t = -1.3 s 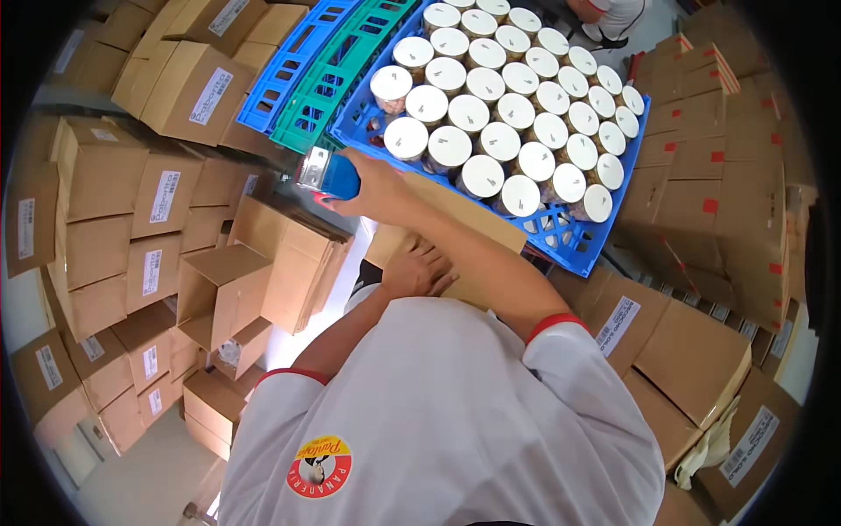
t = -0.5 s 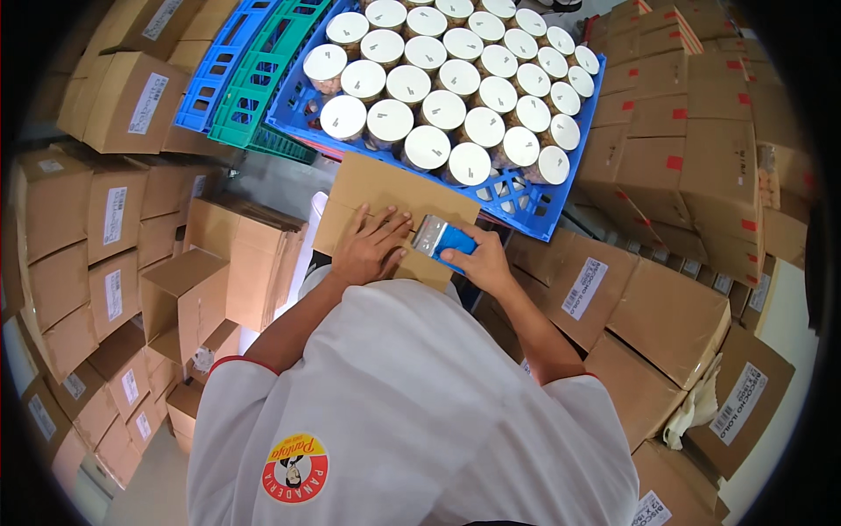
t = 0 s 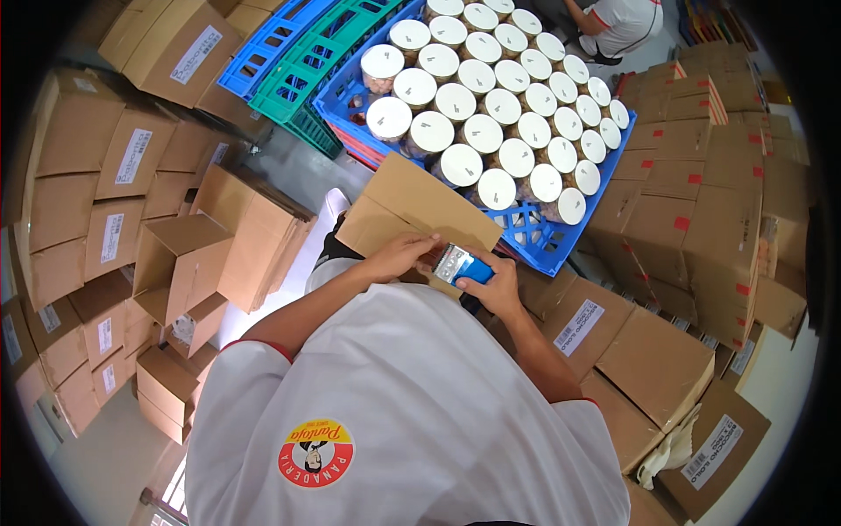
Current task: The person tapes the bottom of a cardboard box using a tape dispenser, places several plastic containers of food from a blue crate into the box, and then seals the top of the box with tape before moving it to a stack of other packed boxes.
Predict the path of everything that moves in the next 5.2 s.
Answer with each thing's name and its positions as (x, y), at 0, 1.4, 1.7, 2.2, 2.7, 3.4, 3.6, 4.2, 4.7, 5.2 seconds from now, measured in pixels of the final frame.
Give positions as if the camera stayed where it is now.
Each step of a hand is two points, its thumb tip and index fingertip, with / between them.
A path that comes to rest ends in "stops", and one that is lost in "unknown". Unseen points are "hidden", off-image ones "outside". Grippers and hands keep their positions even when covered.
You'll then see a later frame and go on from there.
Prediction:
blue tape dispenser with red tape: (463, 267) (453, 253) (446, 255) (437, 254) (441, 247) (454, 269) (453, 264) (405, 221) stops
left hand: (439, 234)/(446, 250) (433, 234)/(436, 242) (421, 242)/(430, 241) (408, 226)/(417, 233) (410, 225)/(420, 224) (424, 238)/(436, 240) (426, 230)/(436, 235) (362, 180)/(360, 182) (365, 179)/(368, 189) (377, 192)/(376, 189)
right hand: (456, 281)/(463, 249) (450, 269)/(461, 241) (443, 271)/(456, 239) (436, 270)/(443, 237) (436, 265)/(447, 236) (449, 286)/(456, 245) (448, 282)/(454, 242) (400, 225)/(419, 212) stops

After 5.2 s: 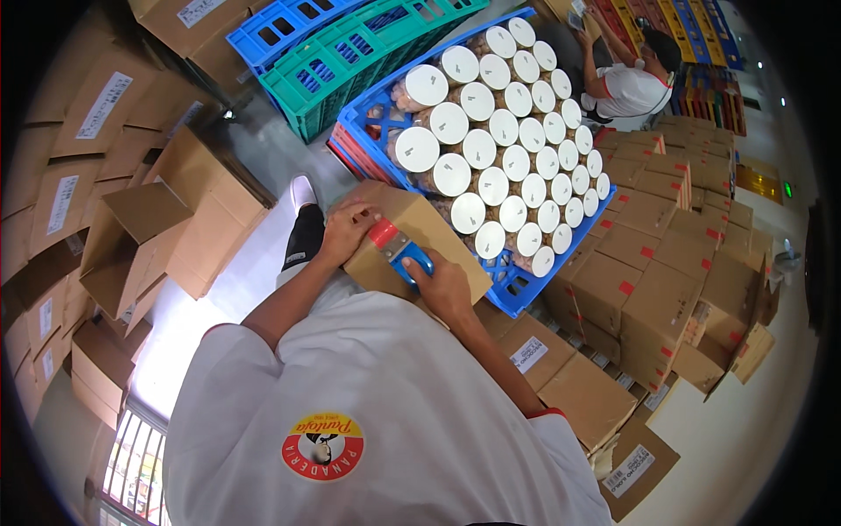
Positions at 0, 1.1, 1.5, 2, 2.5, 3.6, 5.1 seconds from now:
blue tape dispenser with red tape: (407, 256) (395, 253) (465, 325) (437, 295) (493, 293) (502, 260) (502, 260)
cardboard box sealed with red tape: (411, 247) (424, 268) (420, 271) (425, 267) (416, 261) (401, 244) (298, 509)
left hand: (376, 215)/(373, 210) (369, 268)/(413, 219) (363, 258)/(406, 209) (435, 311)/(444, 300) (429, 318)/(444, 292) (380, 168)/(378, 181) (316, 521)/(348, 498)
right hand: (406, 259)/(420, 253) (400, 269)/(413, 260) (462, 331)/(472, 323) (435, 307)/(443, 305) (478, 303)/(499, 292) (453, 266)/(429, 251) (271, 505)/(277, 519)

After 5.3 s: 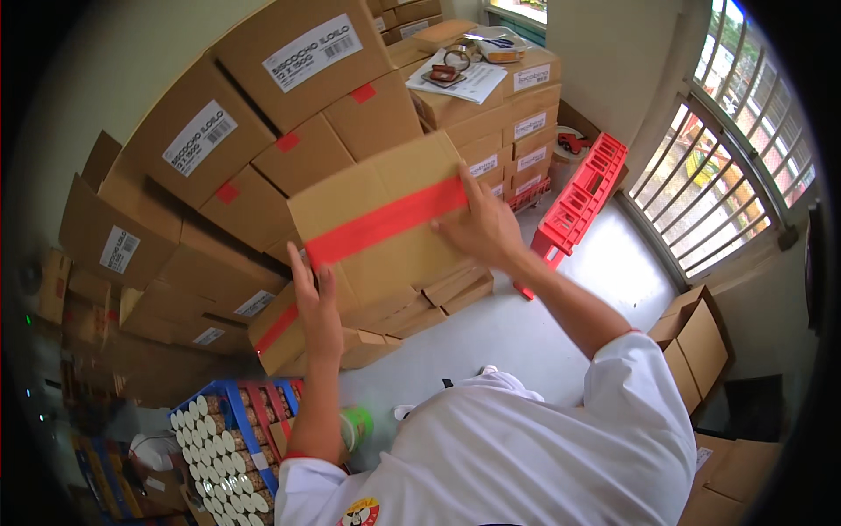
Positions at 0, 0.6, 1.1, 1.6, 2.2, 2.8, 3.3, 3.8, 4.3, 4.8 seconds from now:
cardboard box sealed with red tape: (384, 224) (395, 174) (405, 178) (408, 194) stops
cardboard box sealed with red tape: (303, 445) (303, 445) (303, 445) (303, 445) (303, 445) (303, 445) (303, 445) (303, 445) (307, 449) (276, 443)
left hand: (321, 260)/(297, 243) (355, 203)/(340, 200) (350, 204)/(338, 202) (371, 432)/(360, 430) (436, 488)/(439, 489) (454, 483)/(459, 482) (426, 475)/(432, 472) (427, 474)/(429, 471) (344, 472)/(356, 481) (292, 478)/(295, 486)
right hand: (435, 222)/(463, 163) (446, 153)/(452, 157) (453, 151)/(457, 143) (534, 389)/(532, 375) (496, 352)/(494, 340) (480, 379)/(485, 372) (411, 394)/(410, 389) (345, 411)/(341, 405) (311, 425)/(310, 408) (289, 429)/(293, 404)

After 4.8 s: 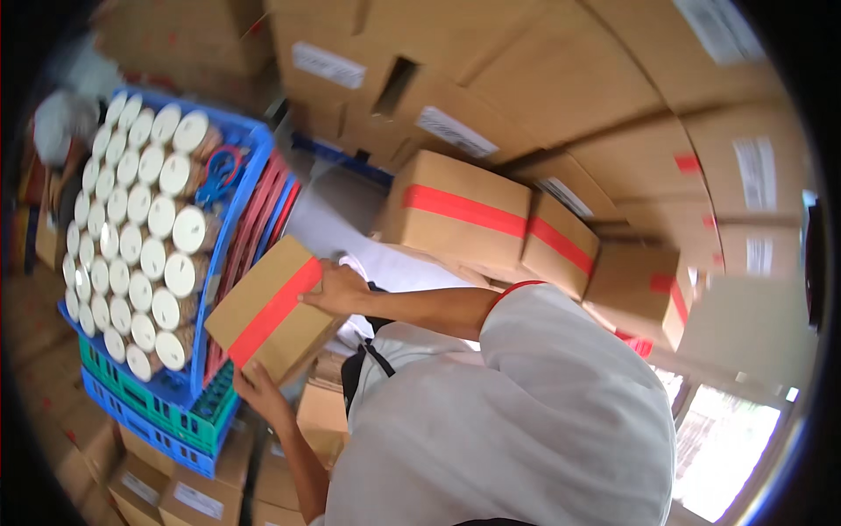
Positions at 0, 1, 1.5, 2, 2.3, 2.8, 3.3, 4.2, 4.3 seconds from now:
cardboard box sealed with red tape: (640, 292) (640, 292) (640, 292) (643, 295) (614, 371) (524, 340) (534, 333) stops
cardboard box sealed with red tape: (276, 312) (477, 346) (488, 312) (486, 334) stops
left hand: (251, 362)/(234, 362) (451, 344)/(439, 335) (474, 310)/(467, 309) (620, 244)/(614, 229) (547, 357)/(540, 336) (490, 326)/(483, 320) (488, 347)/(477, 337) (436, 318)/(431, 294) (450, 347)/(447, 324)
right hand: (300, 296)/(322, 259) (488, 362)/(500, 353) (493, 337)/(503, 325) (668, 314)/(661, 288) (640, 401)/(623, 369) (539, 350)/(530, 337) (502, 368)/(519, 357) (486, 410)/(487, 407) (502, 412)/(506, 409)

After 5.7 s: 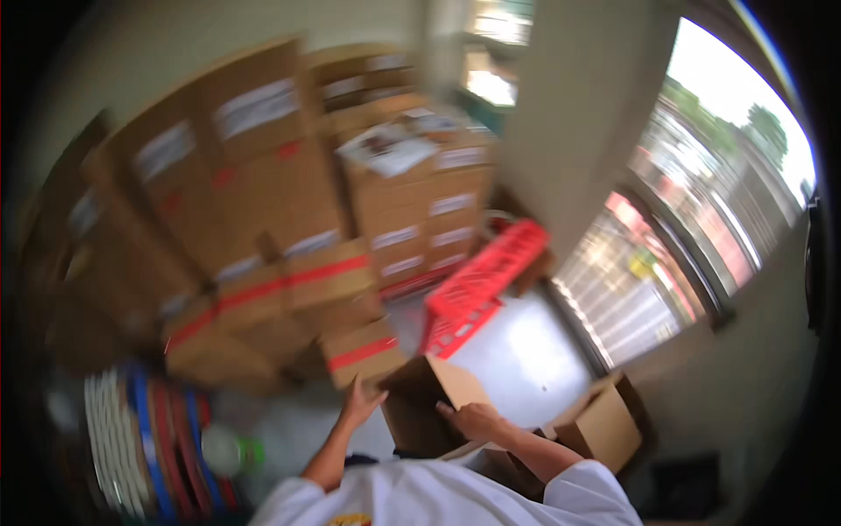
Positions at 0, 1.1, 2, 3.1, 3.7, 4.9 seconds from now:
open cardboard box: (434, 405) (247, 415) (201, 456) (167, 451) stops
white-lidded food jar: hidden (140, 472) (140, 472) (140, 472) (152, 472) (157, 473)
left hand: (388, 394)/(364, 369) (248, 464)/(250, 473) (232, 502)/(237, 494) (151, 474)/(141, 476) (161, 471)/(149, 472) (166, 472)/(147, 467)
right hand: (461, 420)/(444, 404) (230, 378)/(225, 380) (175, 424)/(174, 433) (152, 439)/(135, 443) (156, 444)/(139, 446) (161, 443)/(144, 450)

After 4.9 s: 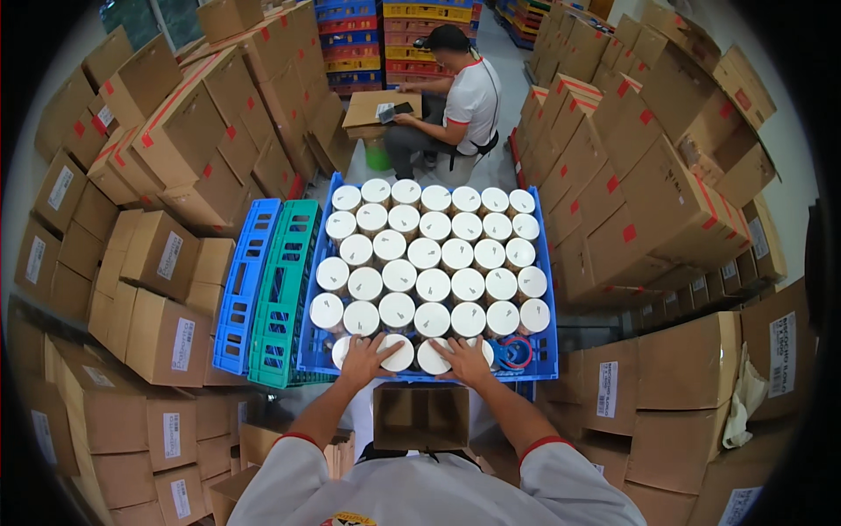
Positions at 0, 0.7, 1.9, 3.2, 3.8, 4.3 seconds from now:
white-lidded food jar: (394, 352) (384, 422) (393, 404) stops
pair of white-lidded food jars: (455, 355) (433, 405) (426, 415) (430, 418) (432, 427) (436, 425)
left hand: (394, 375)/(404, 341) (384, 442)/(374, 398) (374, 403)/(366, 402) (374, 405)/(375, 406) stops
right hand: (437, 379)/(431, 340) (434, 434)/(442, 389) (416, 394)/(417, 386) (407, 399)/(398, 400) (396, 413)/(400, 406) (406, 414)/(406, 408)

